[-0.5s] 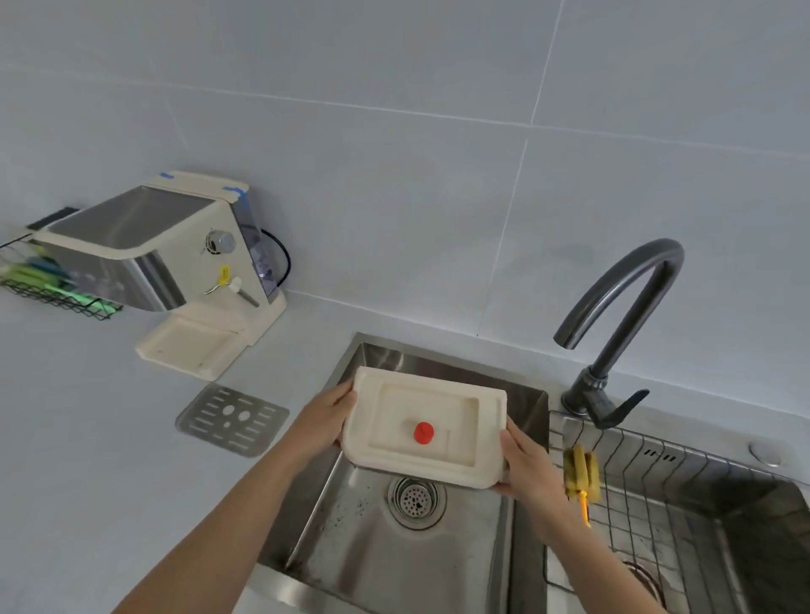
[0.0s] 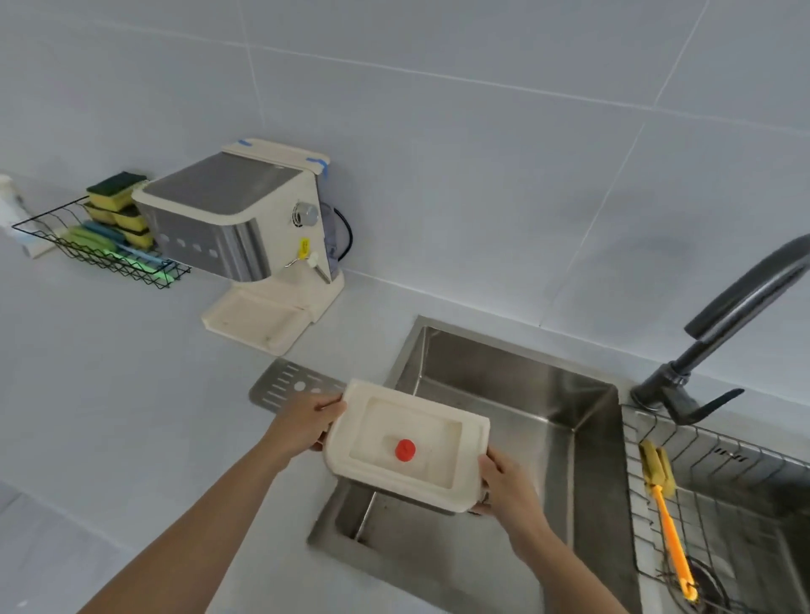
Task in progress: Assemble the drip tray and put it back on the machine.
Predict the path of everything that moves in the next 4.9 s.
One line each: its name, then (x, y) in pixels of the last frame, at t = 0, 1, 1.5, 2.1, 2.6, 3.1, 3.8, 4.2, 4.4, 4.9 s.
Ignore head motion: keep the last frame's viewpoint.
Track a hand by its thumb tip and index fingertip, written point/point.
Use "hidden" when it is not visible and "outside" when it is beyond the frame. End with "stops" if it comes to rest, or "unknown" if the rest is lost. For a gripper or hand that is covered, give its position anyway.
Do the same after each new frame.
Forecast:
cream plastic drip tray with red float: (406, 443) (237, 461) stops
slotted metal drip grate: (296, 389) (296, 389) (296, 389) (300, 395) (299, 393) (298, 373) (237, 456) (246, 459) (242, 457) (239, 454)
left hand: (345, 403)/(353, 400) (197, 419)/(192, 435) (260, 380)/(279, 348) (253, 407)/(286, 366) (256, 407)/(287, 360) (259, 380)/(272, 341) (194, 467)/(212, 407) (203, 459)/(218, 415) (202, 451)/(210, 409) (199, 449)/(213, 412)
right hand: (484, 458)/(460, 451) (307, 487)/(301, 497) (322, 417)/(352, 385) (321, 429)/(348, 382) (316, 429)/(345, 384) (320, 407)/(355, 373) (270, 483)/(291, 453) (276, 487)/(301, 457) (275, 487)/(309, 446) (263, 488)/(315, 439)

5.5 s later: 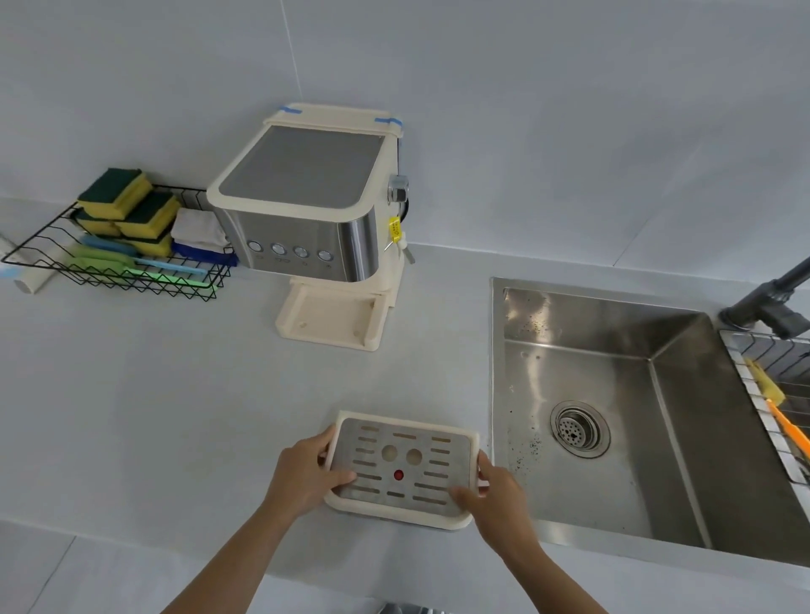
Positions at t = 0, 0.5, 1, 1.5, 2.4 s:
cream plastic drip tray with red float: (401, 468) (370, 411) (317, 350) (319, 334) (327, 321)
slotted metal drip grate: (401, 466) (369, 407) (315, 347) (317, 330) (326, 316)
left hand: (357, 473)/(347, 421) (325, 415)/(315, 377) (282, 342)/(275, 327) (283, 335)/(279, 318) (297, 316)/(273, 305)
right hand: (451, 489)/(460, 462) (425, 419)/(426, 394) (358, 364)/(367, 348) (357, 342)/(366, 331) (369, 327)/(378, 335)

